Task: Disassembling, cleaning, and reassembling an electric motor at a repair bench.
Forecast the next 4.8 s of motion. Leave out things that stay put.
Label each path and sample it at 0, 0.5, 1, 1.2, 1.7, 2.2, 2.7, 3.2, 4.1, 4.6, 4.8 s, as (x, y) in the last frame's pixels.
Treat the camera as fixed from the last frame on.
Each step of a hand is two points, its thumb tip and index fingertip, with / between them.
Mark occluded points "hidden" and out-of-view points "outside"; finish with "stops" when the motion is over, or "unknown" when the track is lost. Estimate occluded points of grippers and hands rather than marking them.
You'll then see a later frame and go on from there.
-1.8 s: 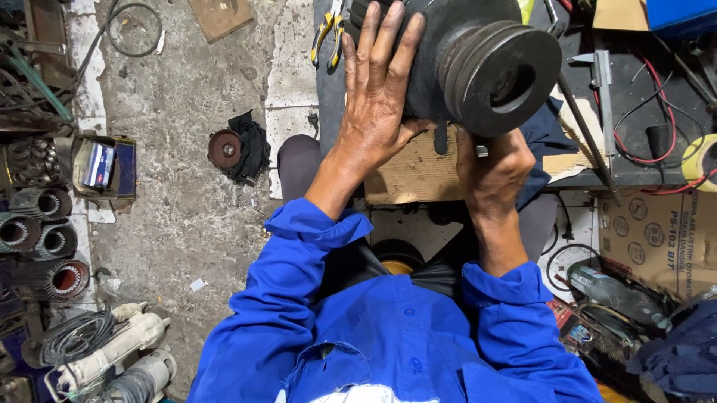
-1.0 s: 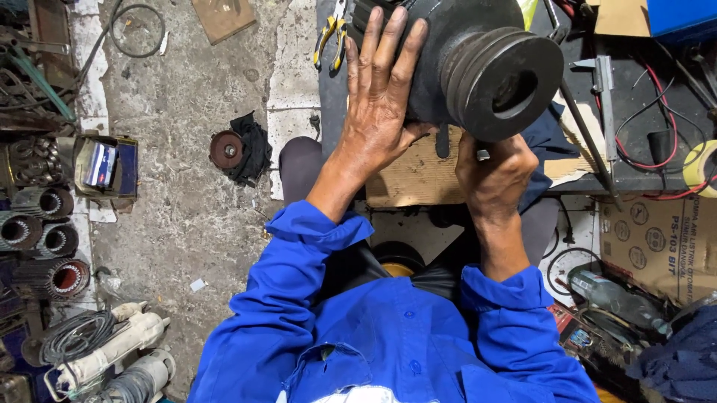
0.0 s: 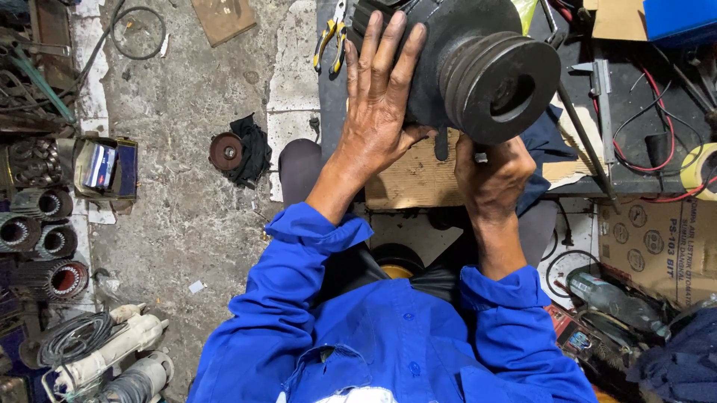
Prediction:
long T-handle socket wrench: (576, 121) (576, 121) (576, 121) (576, 121) (576, 121) (576, 121) (579, 118) outside (637, 222) (629, 227) (632, 231)
left hand: (456, 130)/(416, 37) (457, 129)/(416, 39) (456, 125)/(416, 38) (456, 129)/(416, 37) (453, 132)/(416, 36) (450, 133)/(417, 34) (422, 113)/(437, 50) (465, 130)/(427, 58) (467, 130)/(430, 60) stops
right hand: (476, 133)/(483, 148) (472, 128)/(483, 142) (464, 129)/(479, 138) (472, 125)/(483, 147) (472, 130)/(482, 148) (471, 126)/(485, 135) (563, 105)/(583, 84) outside (636, 216)/(657, 221) (616, 213)/(638, 217) (618, 214)/(637, 219)

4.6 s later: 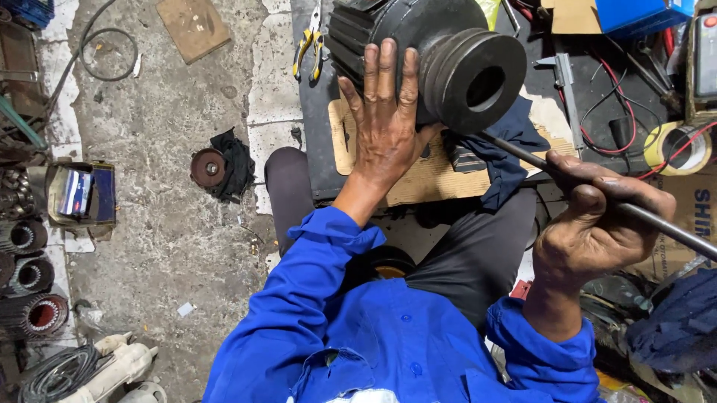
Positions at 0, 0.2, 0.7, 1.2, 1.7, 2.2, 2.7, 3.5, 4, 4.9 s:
long T-handle socket wrench: (605, 195) (607, 198) (614, 207) (599, 210) (583, 220) (599, 207) (606, 208) (619, 197) (605, 207) (588, 211)
right hand: (592, 182)/(612, 186) (594, 183)/(611, 187) (579, 184)/(603, 186) (561, 187)/(590, 178) (545, 197)/(576, 170) (553, 184)/(579, 175) (558, 181)/(578, 168) (571, 167)/(592, 169) (560, 187)/(596, 177) outside/(698, 307)

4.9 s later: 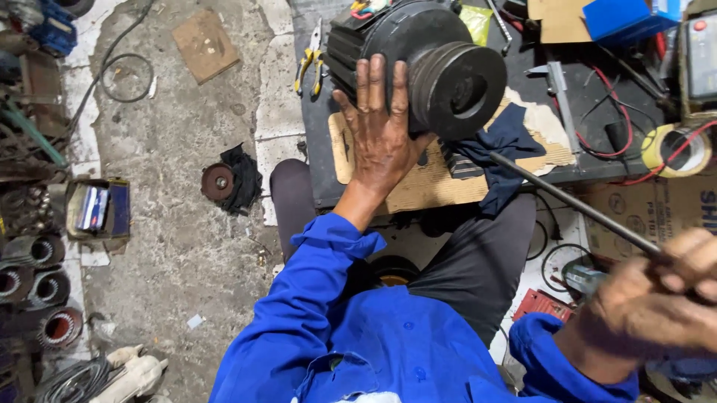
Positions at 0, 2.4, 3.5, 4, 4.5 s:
long T-handle socket wrench: (583, 208) (580, 206) (596, 206) (577, 210) (568, 207)
left hand: (440, 130)/(401, 68) (442, 125)/(399, 69) (446, 125)/(406, 67) (414, 125)/(410, 70) (449, 124)/(410, 71)
right hand: outside/(696, 302) (663, 244)/(676, 280) (654, 244)/(687, 247) (648, 253)/(677, 246) (623, 222)/(648, 249)

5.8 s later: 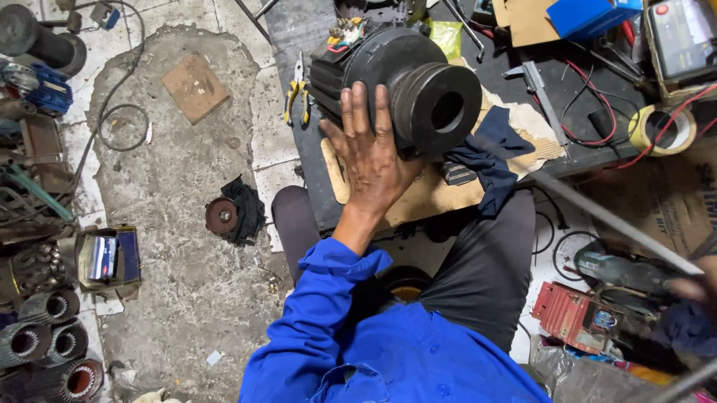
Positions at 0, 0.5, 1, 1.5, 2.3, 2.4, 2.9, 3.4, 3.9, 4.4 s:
black electric motor with pulley: (392, 85) (384, 80) (394, 101) (415, 128) stops
long T-handle socket wrench: hidden hidden (638, 182) (612, 235) (496, 269) (495, 269) (489, 259) stops
left hand: (441, 149)/(380, 93) (446, 147)/(476, 59) (472, 156)/(519, 132) (507, 205)/(516, 192) (435, 205)/(449, 210) (435, 206)/(451, 210) (446, 221)/(461, 212) (474, 235)/(480, 234) stops

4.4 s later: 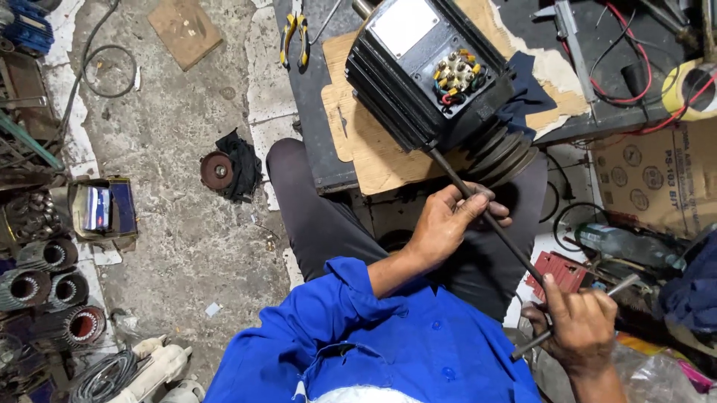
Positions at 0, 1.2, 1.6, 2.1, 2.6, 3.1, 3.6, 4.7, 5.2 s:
long T-handle socket wrench: (499, 229) (576, 207) (582, 182) (581, 169) (576, 169) (580, 166) (583, 163) (580, 206) (502, 233)
left hand: (484, 195)/(490, 198) (586, 198)/(600, 193) (587, 152)/(603, 160) (590, 153)/(602, 143) (601, 170)/(608, 171) (606, 164)/(610, 168) (611, 163)/(611, 167) (619, 208)/(633, 226) (512, 225)/(527, 240)
right hand: (525, 311)/(547, 275) (614, 286)/(614, 268) (620, 248)/(625, 233) (621, 232)/(627, 216) (621, 272)/(690, 241) (661, 226)/(625, 224) (681, 246)/(660, 237) (653, 286)/(656, 267) (556, 301)/(554, 287)

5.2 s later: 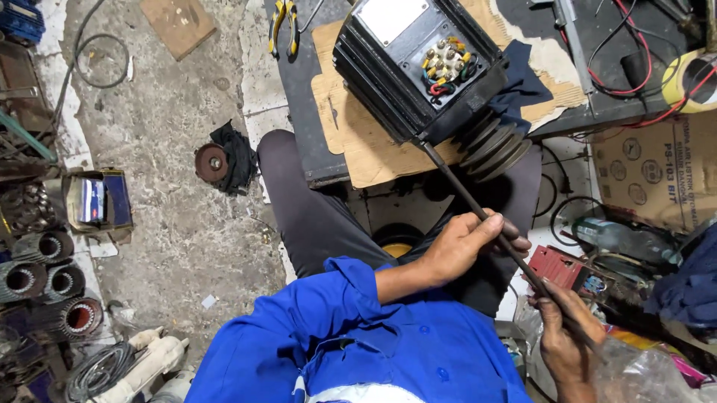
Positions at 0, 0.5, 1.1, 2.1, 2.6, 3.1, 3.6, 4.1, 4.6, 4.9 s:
long T-handle socket wrench: (491, 227) (480, 220) (483, 218) (571, 166) (571, 160) (578, 157) (677, 156) (522, 32) stops
left hand: (500, 219)/(515, 234) (492, 216)/(503, 228) (496, 217)/(508, 231) (583, 154)/(605, 165) (582, 147)/(599, 154) (591, 154)/(602, 156) (601, 245)/(612, 235) (528, 208)/(531, 191) (472, 185)/(473, 174) (360, 110)/(356, 106)
right hand: (544, 296)/(543, 282) (527, 291)/(532, 277) (535, 285)/(534, 272) (605, 236)/(612, 225) (607, 223)/(608, 209) (618, 224)/(618, 214) (693, 204)/(701, 188) (575, 118)/(551, 74) (580, 13)/outside (538, 114)/(525, 97)

